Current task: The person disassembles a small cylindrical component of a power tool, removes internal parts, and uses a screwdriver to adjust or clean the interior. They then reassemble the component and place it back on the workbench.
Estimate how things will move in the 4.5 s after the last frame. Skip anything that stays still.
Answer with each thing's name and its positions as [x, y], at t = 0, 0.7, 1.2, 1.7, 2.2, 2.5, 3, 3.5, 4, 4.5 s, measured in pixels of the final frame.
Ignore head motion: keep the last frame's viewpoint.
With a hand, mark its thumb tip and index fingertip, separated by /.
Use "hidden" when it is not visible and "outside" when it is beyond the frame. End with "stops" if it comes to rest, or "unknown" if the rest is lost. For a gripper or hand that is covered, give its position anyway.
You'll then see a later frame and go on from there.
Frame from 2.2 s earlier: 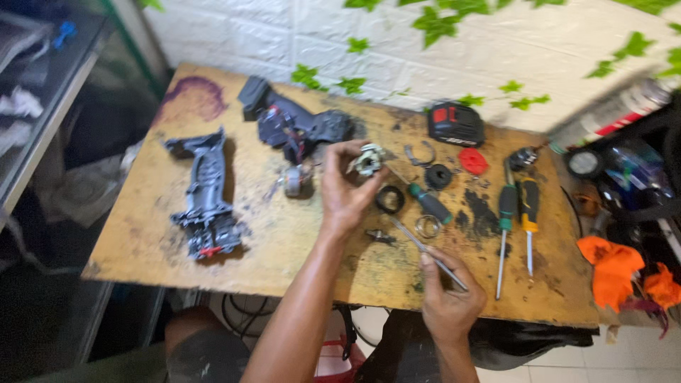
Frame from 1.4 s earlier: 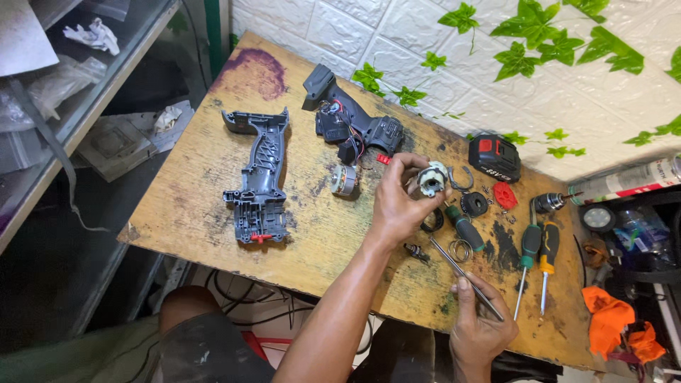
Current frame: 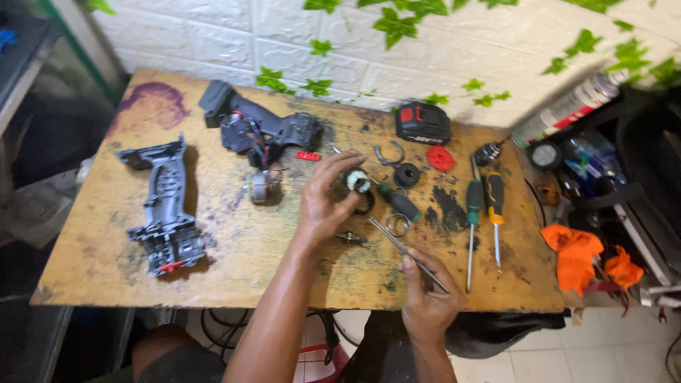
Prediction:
metal tweezers: [410, 255] [418, 251] [418, 249] [412, 228] [407, 222] stops
right hand: [408, 261]/[411, 254] [417, 259]/[417, 250] [416, 256]/[417, 247] [405, 230]/[407, 227] [402, 222]/[403, 217] [401, 221]/[403, 218] [405, 225]/[407, 221] [403, 222]/[404, 219] stops

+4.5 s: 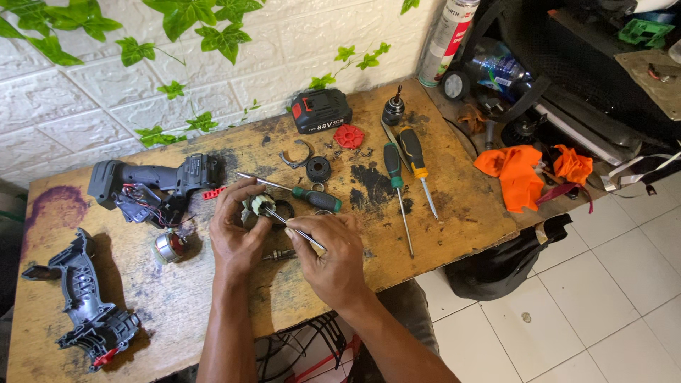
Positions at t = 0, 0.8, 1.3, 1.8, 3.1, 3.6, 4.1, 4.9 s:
metal tweezers: [295, 229] [293, 229] [291, 229] [293, 229] [293, 229] [297, 233] [317, 242] [329, 247]
right hand: [289, 230]/[285, 225] [289, 229]/[282, 225] [286, 229]/[280, 225] [289, 228]/[283, 223] [287, 228]/[281, 224] [291, 233]/[284, 229] [313, 250]/[314, 239] [324, 254]/[324, 241]

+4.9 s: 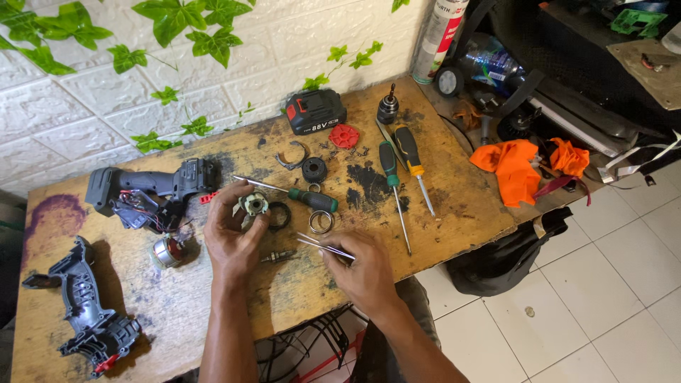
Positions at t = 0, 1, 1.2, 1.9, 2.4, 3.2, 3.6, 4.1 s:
cylindrical gearbox housing: [253, 205] [229, 204] [226, 205] [228, 206] [222, 210] [221, 211] [223, 211] [227, 206]
metal tweezers: [326, 247] [151, 326] stops
left hand: [264, 214]/[252, 195] [245, 212]/[221, 191] [241, 213]/[216, 191] [241, 215]/[218, 192] [239, 217]/[221, 192] [241, 214]/[224, 192] [241, 214]/[225, 193] [239, 218]/[217, 191]
right hand: [322, 254]/[321, 242] [279, 247]/[273, 245] [268, 241]/[263, 238] [246, 207]/[231, 194] [227, 215]/[209, 195] [225, 215]/[219, 214] [228, 215]/[214, 207] [274, 253]/[265, 249]

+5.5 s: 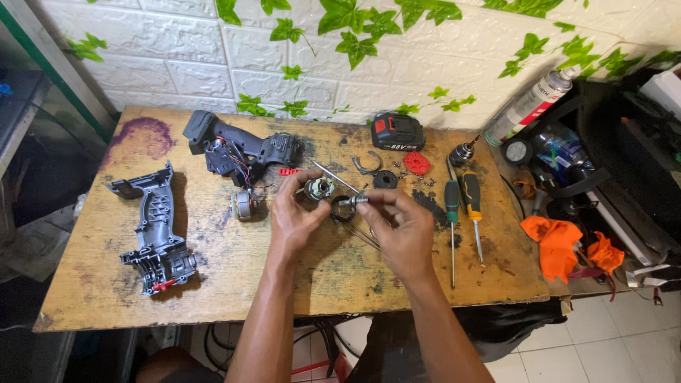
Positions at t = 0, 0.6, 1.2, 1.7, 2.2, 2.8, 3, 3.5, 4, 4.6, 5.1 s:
short metal spindle shaft: [354, 200] [335, 180] [333, 180] [335, 176] [358, 204] [364, 216] [361, 214] [355, 200] [347, 199] [341, 182] [334, 179]
right hand: [362, 208]/[364, 197] [345, 173]/[347, 164] [341, 170]/[341, 161] [348, 172]/[345, 162] [372, 211]/[376, 203] [378, 223]/[383, 215] [373, 221]/[379, 211] [367, 208]/[371, 201] [364, 204]/[370, 196] [351, 178]/[351, 169] [341, 177]/[339, 167]

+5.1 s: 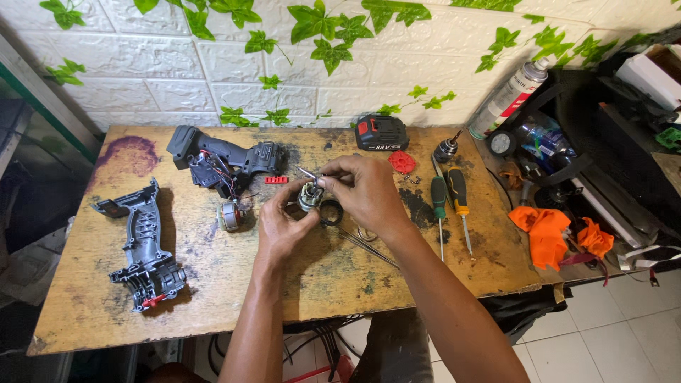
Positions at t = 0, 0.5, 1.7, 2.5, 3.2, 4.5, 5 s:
cylindrical gearbox housing: [310, 196] [309, 197] [309, 199] [311, 198] [309, 198] [303, 218] [303, 217]
short metal spindle shaft: [315, 184] [314, 187] [312, 190] [315, 190] [313, 191] [304, 213] [305, 212]
left hand: [315, 211]/[310, 182] [315, 211]/[309, 183] [316, 211]/[310, 183] [315, 212]/[312, 185] [317, 213]/[312, 182] [311, 233]/[299, 199] [313, 233]/[298, 190]
right hand: [323, 181]/[319, 172] [316, 182]/[311, 175] [313, 186]/[310, 178] [317, 187]/[310, 180] [316, 190]/[311, 181] [307, 214]/[298, 204] [306, 210]/[291, 200]

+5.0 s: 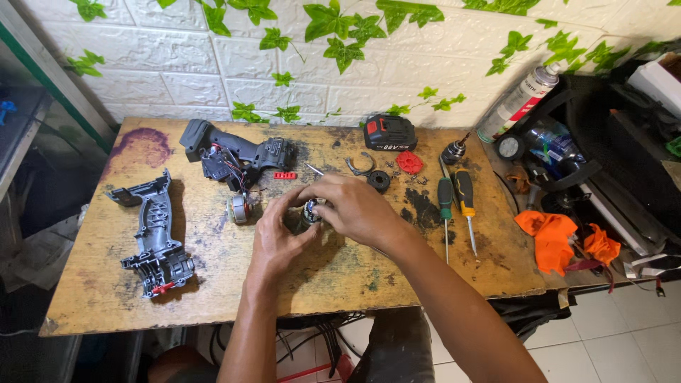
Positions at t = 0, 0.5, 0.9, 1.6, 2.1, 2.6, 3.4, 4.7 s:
short metal spindle shaft: [313, 206] [312, 206] [314, 207] [315, 205] [316, 206] [316, 207] [314, 208] [339, 195]
left hand: [319, 228]/[306, 186] [319, 228]/[306, 183] [303, 227]/[300, 183] [303, 223]/[301, 184] [307, 226]/[304, 185] [320, 227]/[307, 181] [322, 227]/[303, 180] [327, 219]/[308, 179]
right hand: [314, 205]/[300, 194] [315, 210]/[301, 190] [319, 230]/[317, 188] [317, 225]/[316, 193] [319, 226]/[316, 194] [325, 217]/[316, 188] [314, 204]/[304, 197] [342, 193]/[336, 184]

